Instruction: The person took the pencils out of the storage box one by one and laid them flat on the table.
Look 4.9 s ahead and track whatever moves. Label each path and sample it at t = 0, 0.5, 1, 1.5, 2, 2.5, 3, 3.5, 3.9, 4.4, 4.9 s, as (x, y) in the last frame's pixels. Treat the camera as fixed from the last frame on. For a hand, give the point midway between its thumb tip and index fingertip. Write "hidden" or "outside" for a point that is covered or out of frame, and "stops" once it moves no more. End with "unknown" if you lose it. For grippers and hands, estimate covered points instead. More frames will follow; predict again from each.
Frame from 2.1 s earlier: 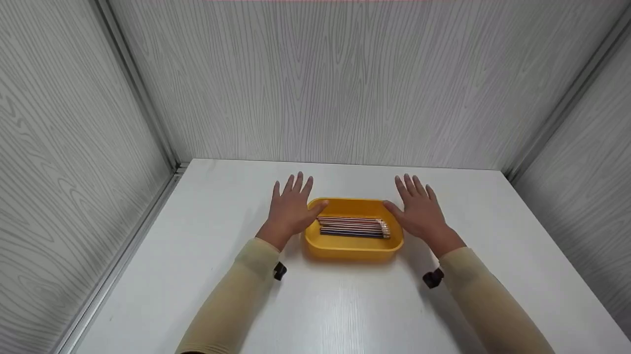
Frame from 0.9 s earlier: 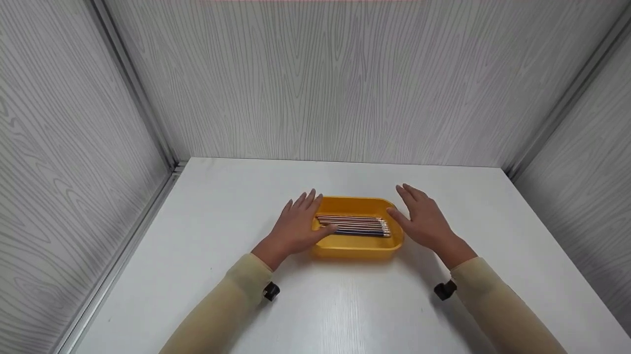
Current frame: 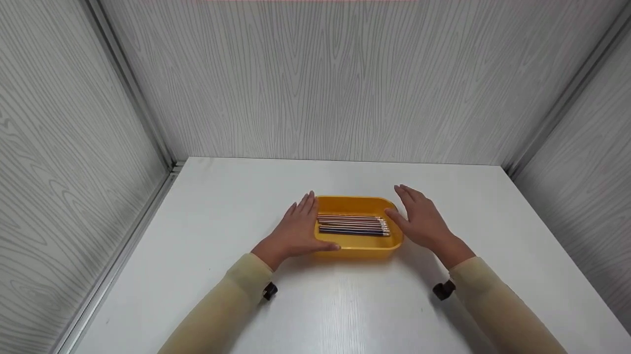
dark blue pencil: (351, 234) (351, 234) (351, 234) (349, 233) (349, 235) (349, 237) (348, 236) (348, 228) (352, 223) (381, 206) (410, 197)
right hand: (386, 195) (368, 208) (355, 228) (347, 229) (345, 232) (344, 233) (343, 233) (345, 225) (354, 219) (379, 204) (406, 193)

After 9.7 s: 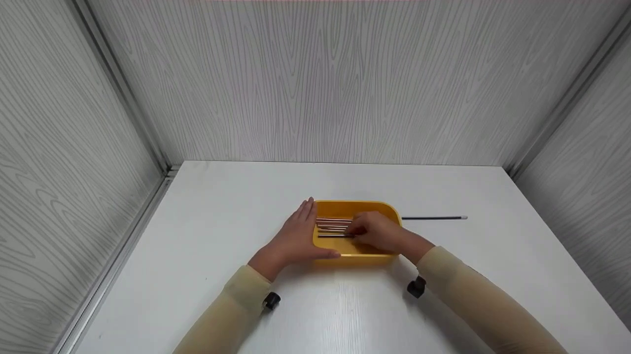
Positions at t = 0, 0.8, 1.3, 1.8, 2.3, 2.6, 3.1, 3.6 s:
dark blue pencil: (348, 237) (349, 240) (349, 238) (349, 232) (353, 225) (364, 218) (388, 211) (420, 206)
right hand: (343, 234) (341, 236) (342, 234) (344, 230) (352, 220) (362, 216) (385, 209) (415, 203)

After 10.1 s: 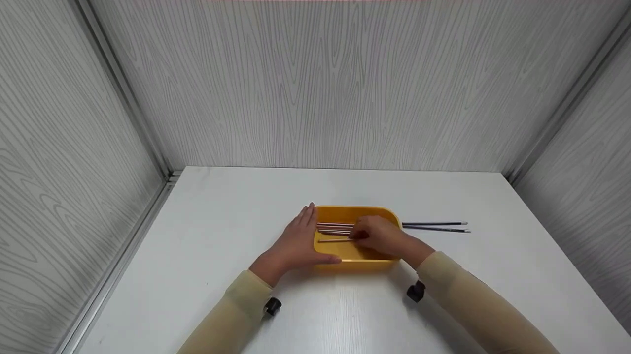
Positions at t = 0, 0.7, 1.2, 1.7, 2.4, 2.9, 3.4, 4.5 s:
tan pencil: (351, 240) (352, 241) (351, 236) (351, 231) (365, 223) (385, 218) (402, 218) (436, 225)
right hand: (348, 237) (347, 237) (347, 236) (349, 230) (365, 221) (384, 216) (400, 216) (435, 222)

